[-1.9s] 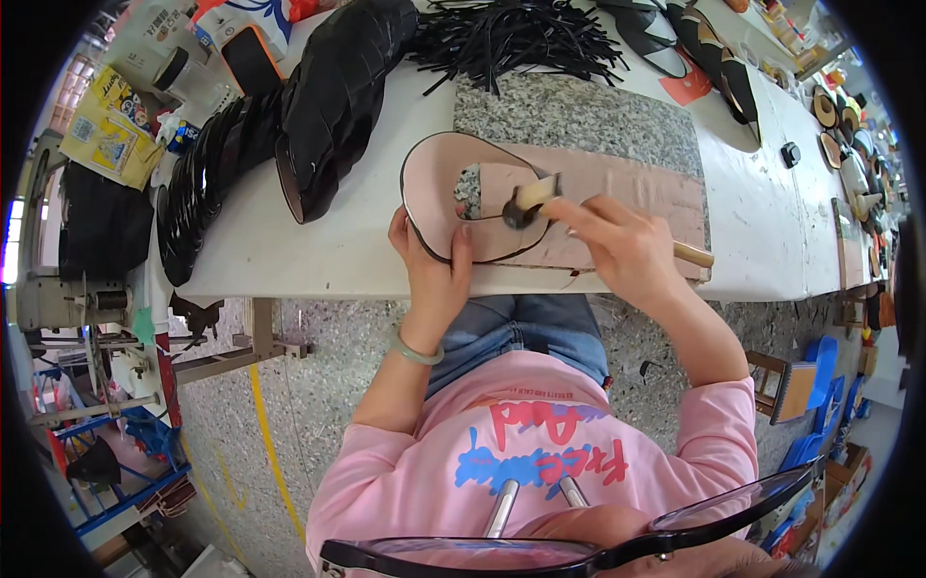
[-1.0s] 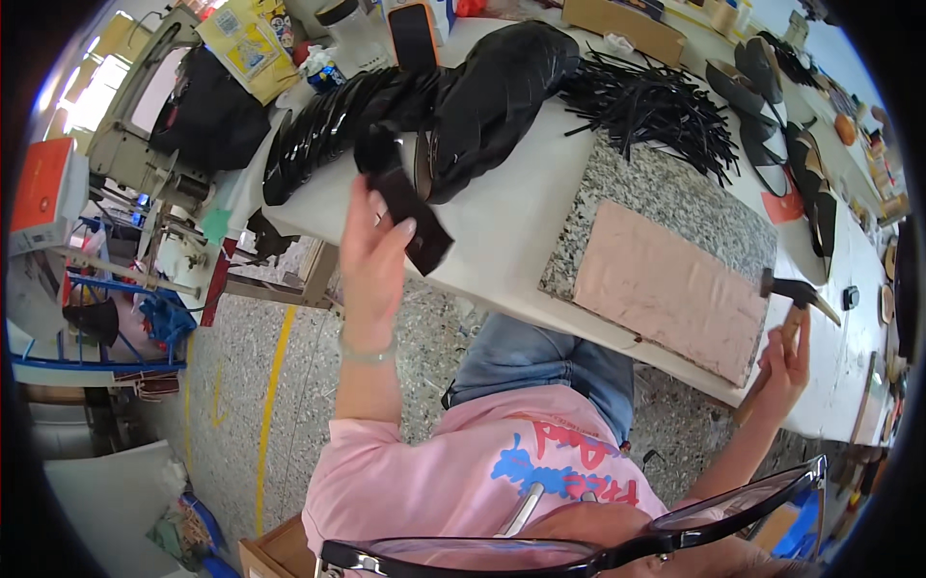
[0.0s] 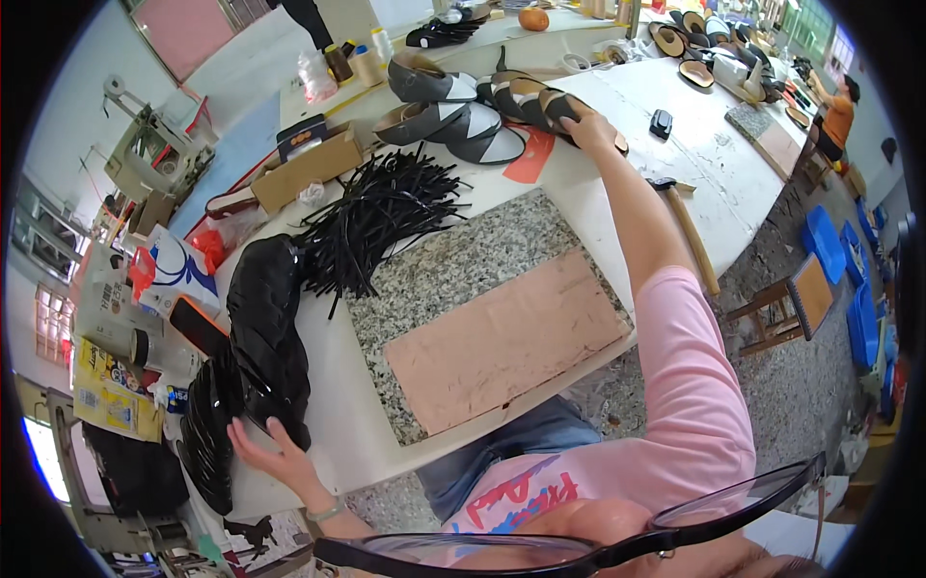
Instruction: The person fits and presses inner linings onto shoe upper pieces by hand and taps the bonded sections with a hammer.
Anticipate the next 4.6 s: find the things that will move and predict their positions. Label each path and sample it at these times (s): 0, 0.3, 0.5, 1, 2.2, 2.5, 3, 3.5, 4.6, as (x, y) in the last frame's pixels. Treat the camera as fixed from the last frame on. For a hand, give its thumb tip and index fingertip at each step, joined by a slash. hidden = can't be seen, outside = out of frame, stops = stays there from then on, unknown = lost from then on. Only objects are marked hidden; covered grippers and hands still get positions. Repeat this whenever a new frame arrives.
nested stack of shoe uppers: (547, 108) (532, 104) (526, 206) (489, 207) (363, 228) stops
black shoe upper with beige lining: hidden hidden hidden (556, 232) (501, 342) (485, 346) (450, 317) (434, 346) (460, 351)
left hand: (271, 421)/(234, 420) (311, 373)/(286, 351) (474, 291)/(432, 230) (492, 255)/(496, 216) (431, 341)/(436, 338) (423, 328)/(421, 337) (417, 350)/(414, 334) (381, 361)/(404, 345) (460, 389)/(438, 381)
right hand: (565, 122)/(577, 113) (566, 128)/(569, 115) (580, 241)/(574, 233) (562, 250)/(565, 251) (449, 352)/(441, 328) (444, 356)/(449, 355) (497, 355)/(466, 342) (477, 358)/(465, 323) (494, 371)/(490, 348)

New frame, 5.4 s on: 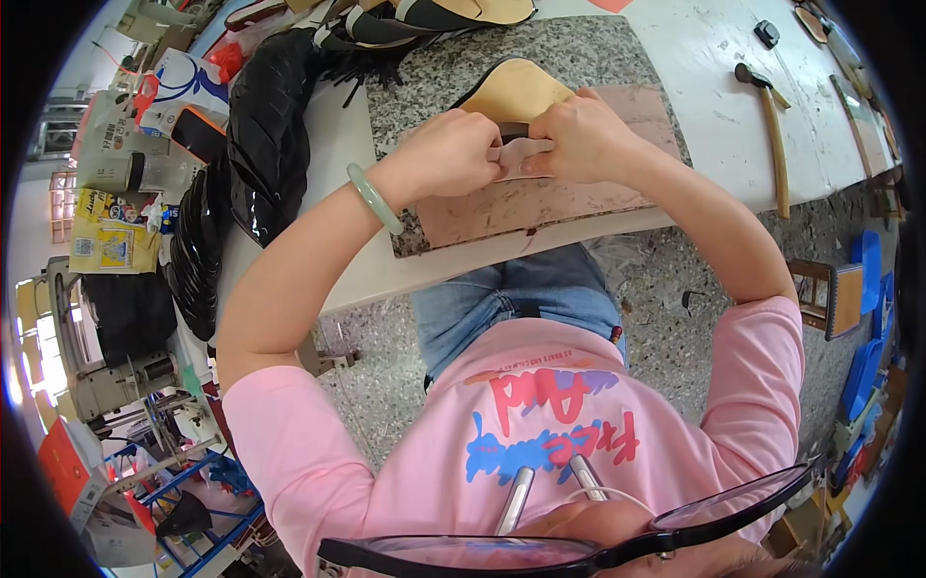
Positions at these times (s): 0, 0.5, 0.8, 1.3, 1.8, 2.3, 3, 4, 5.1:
black shoe upper with beige lining: (512, 116) (507, 112) (489, 128) (523, 142) (504, 107) (483, 102) (468, 114) (417, 146) (399, 164)
left hand: (505, 174)/(484, 161) (495, 167)/(474, 160) (519, 163)/(503, 169) (471, 186)/(494, 178) (495, 153)/(483, 153) (481, 153)/(469, 151) (452, 161)/(442, 156) (430, 200)/(435, 180) (400, 129)/(397, 113)
right hand: (532, 168)/(552, 152) (542, 173)/(526, 162) (542, 173)/(536, 166) (602, 183)/(588, 183) (570, 185)/(566, 178) (537, 178)/(523, 168) (531, 176)/(502, 162) (491, 187)/(486, 180) (450, 180)/(443, 157)

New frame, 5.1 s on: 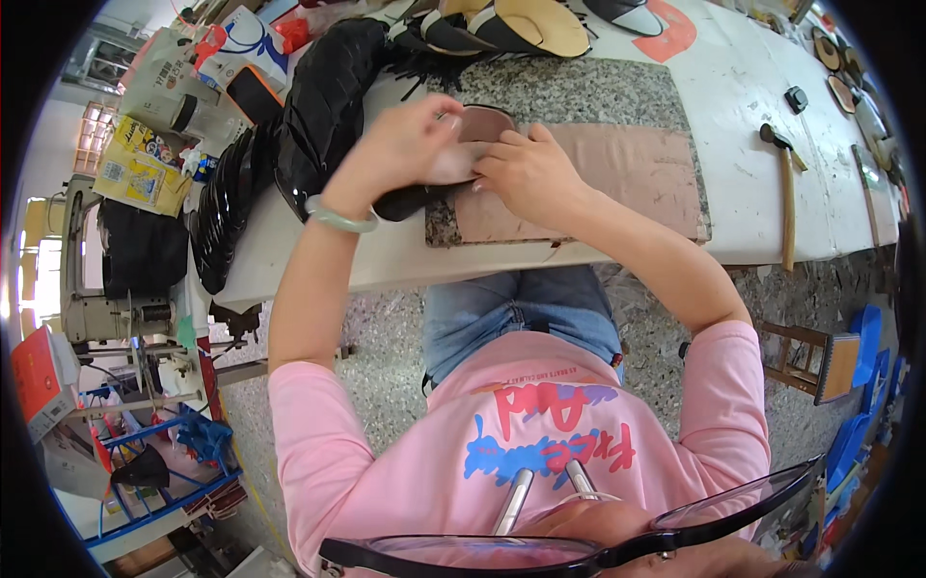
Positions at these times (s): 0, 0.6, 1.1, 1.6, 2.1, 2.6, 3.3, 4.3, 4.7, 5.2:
black shoe upper with beige lining: (446, 162) (549, 140) (550, 172) (557, 179) (568, 187) (567, 189) (570, 191) (542, 192) stops
left hand: (454, 129)/(452, 115) (558, 156)/(528, 139) (520, 171)/(516, 164) (532, 175)/(540, 143) (567, 168)/(568, 146) (580, 169)/(561, 165) (567, 166)/(536, 163) (533, 169)/(534, 159) (529, 182)/(519, 162) (528, 178)/(513, 162)
right hand: (488, 185)/(485, 164) (568, 155)/(560, 138) (585, 175)/(578, 166) (586, 166)/(598, 158) (587, 197)/(605, 165) (596, 180)/(623, 184) (613, 212)/(591, 179) (573, 175)/(565, 143) (561, 170)/(577, 158) (558, 170)/(574, 160)

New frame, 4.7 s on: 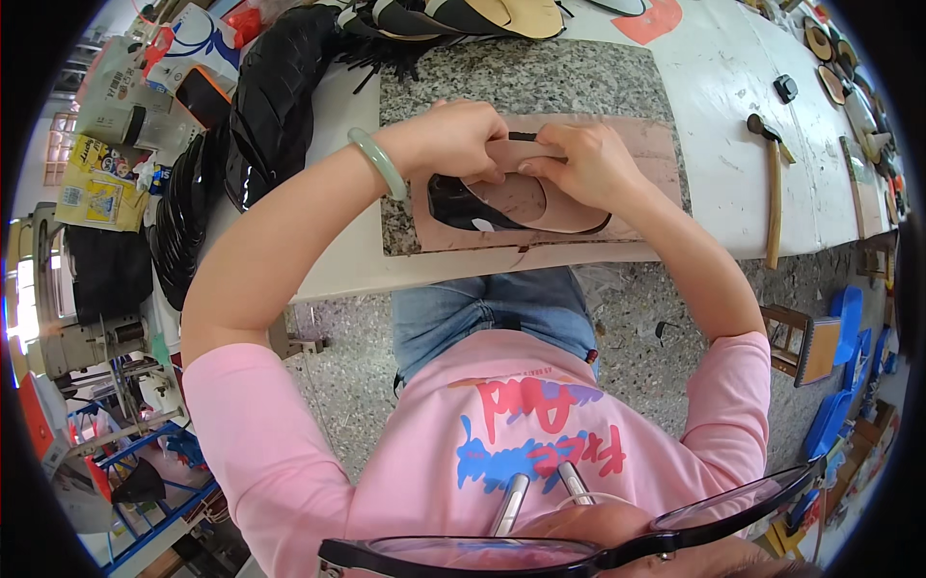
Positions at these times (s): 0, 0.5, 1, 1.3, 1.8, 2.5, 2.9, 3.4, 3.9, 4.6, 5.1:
black shoe upper with beige lining: (517, 188) (516, 191) (514, 188) (513, 189) (509, 194) (516, 192) (509, 195) (510, 196) (496, 196) (480, 146) (481, 175)
left hand: (495, 179)/(484, 157) (493, 176)/(477, 158) (493, 181)/(483, 164) (491, 180)/(482, 166) (483, 168)/(469, 157) (486, 165)/(478, 151) (475, 171)/(474, 148) (463, 151)/(481, 130) (431, 213)/(454, 152) (415, 124)/(416, 106) (420, 131)/(420, 103)
right hand: (530, 166)/(548, 152) (527, 166)/(545, 153) (527, 158)/(553, 150) (526, 157)/(551, 148) (520, 168)/(532, 153) (541, 153)/(543, 126) (527, 207)/(513, 174) (510, 223)/(490, 189) (490, 206)/(474, 184) (443, 161)/(434, 139) (469, 106)/(452, 95)

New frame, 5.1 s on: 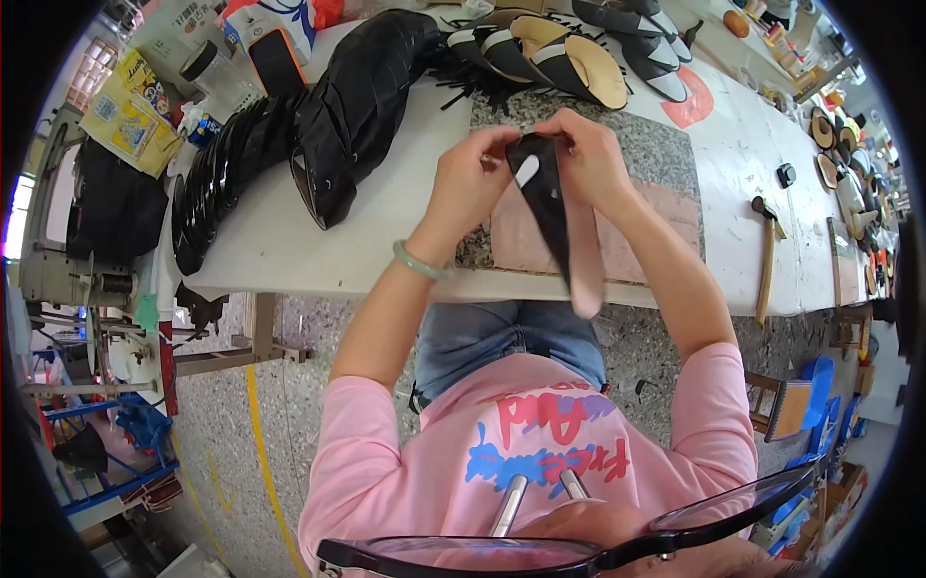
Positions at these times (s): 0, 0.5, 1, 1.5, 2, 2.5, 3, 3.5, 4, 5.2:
wooden-handled hammer: (768, 254) (768, 254) (768, 254) (768, 254) (768, 254) (730, 204) (695, 215) (688, 241) (653, 235) (570, 236)
black shoe upper with beige lining: (553, 211) (589, 221) (600, 186) (605, 212) (614, 190) (600, 183) (604, 185) (620, 195) (598, 181) (451, 230)
left hand: (511, 160)/(518, 135) (555, 176)/(567, 179) (581, 184)/(590, 189) (555, 204)/(553, 166) (571, 175)/(552, 163) (587, 143)/(592, 137) (596, 147)/(594, 135) (597, 165)/(600, 154) (544, 186)/(550, 175) (439, 253)/(436, 245)
right hand: (554, 151)/(542, 137) (590, 196)/(589, 167) (623, 168)/(603, 187) (547, 260)/(548, 214) (735, 226)/(750, 215) (699, 205)/(713, 169) (668, 220)/(667, 182) (664, 245)/(669, 202) (631, 237)/(625, 194) (570, 251)/(534, 214)

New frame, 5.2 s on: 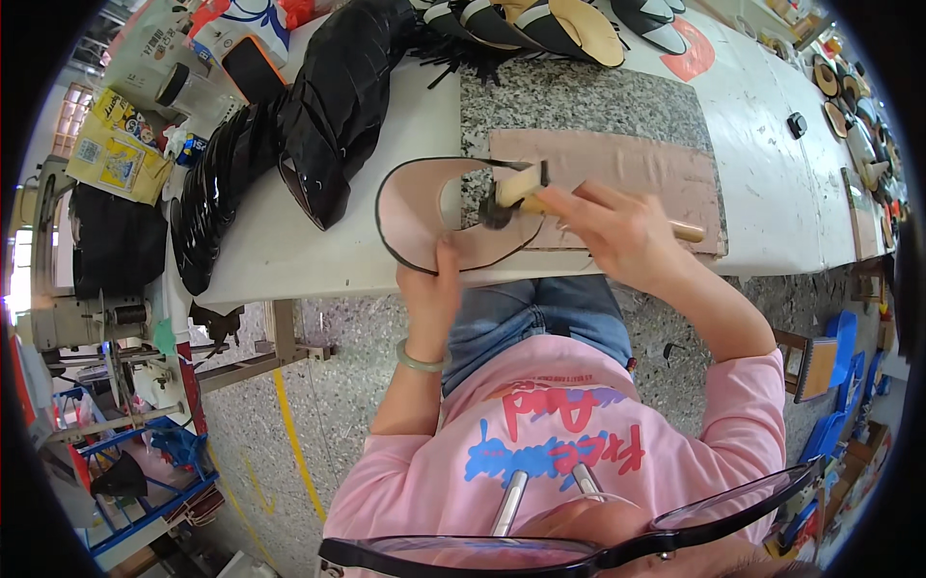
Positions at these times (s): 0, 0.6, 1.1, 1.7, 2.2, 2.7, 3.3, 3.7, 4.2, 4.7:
wooden-handled hammer: (579, 212) (548, 219) (744, 160) (798, 205) stops
black shoe upper with beige lining: (456, 214) (468, 201) (296, 219) (305, 189) stops
black shoe upper with beige lining: (574, 30) (574, 30) (574, 30) (574, 30) (730, 77) (645, 183) (560, 189) (631, 156) (574, 146) (612, 177)
left hand: (446, 240)/(443, 231) (449, 238)/(444, 217) (283, 225)/(253, 203) (364, 100)/(346, 84) (539, 46)/(533, 25) (586, 178)/(586, 159) (500, 102)/(519, 114) (554, 186)/(560, 166) (482, 101)/(529, 94) (461, 151)/(471, 126)
right hand: (583, 225)/(539, 190) (557, 225)/(512, 195) (736, 172)/(748, 138) (613, 68)/(626, 48) (734, 89)/(719, 84) (582, 188)/(576, 171) (585, 179)/(560, 177) (702, 129)/(664, 97) (619, 167)/(603, 109) (625, 196)/(628, 168)

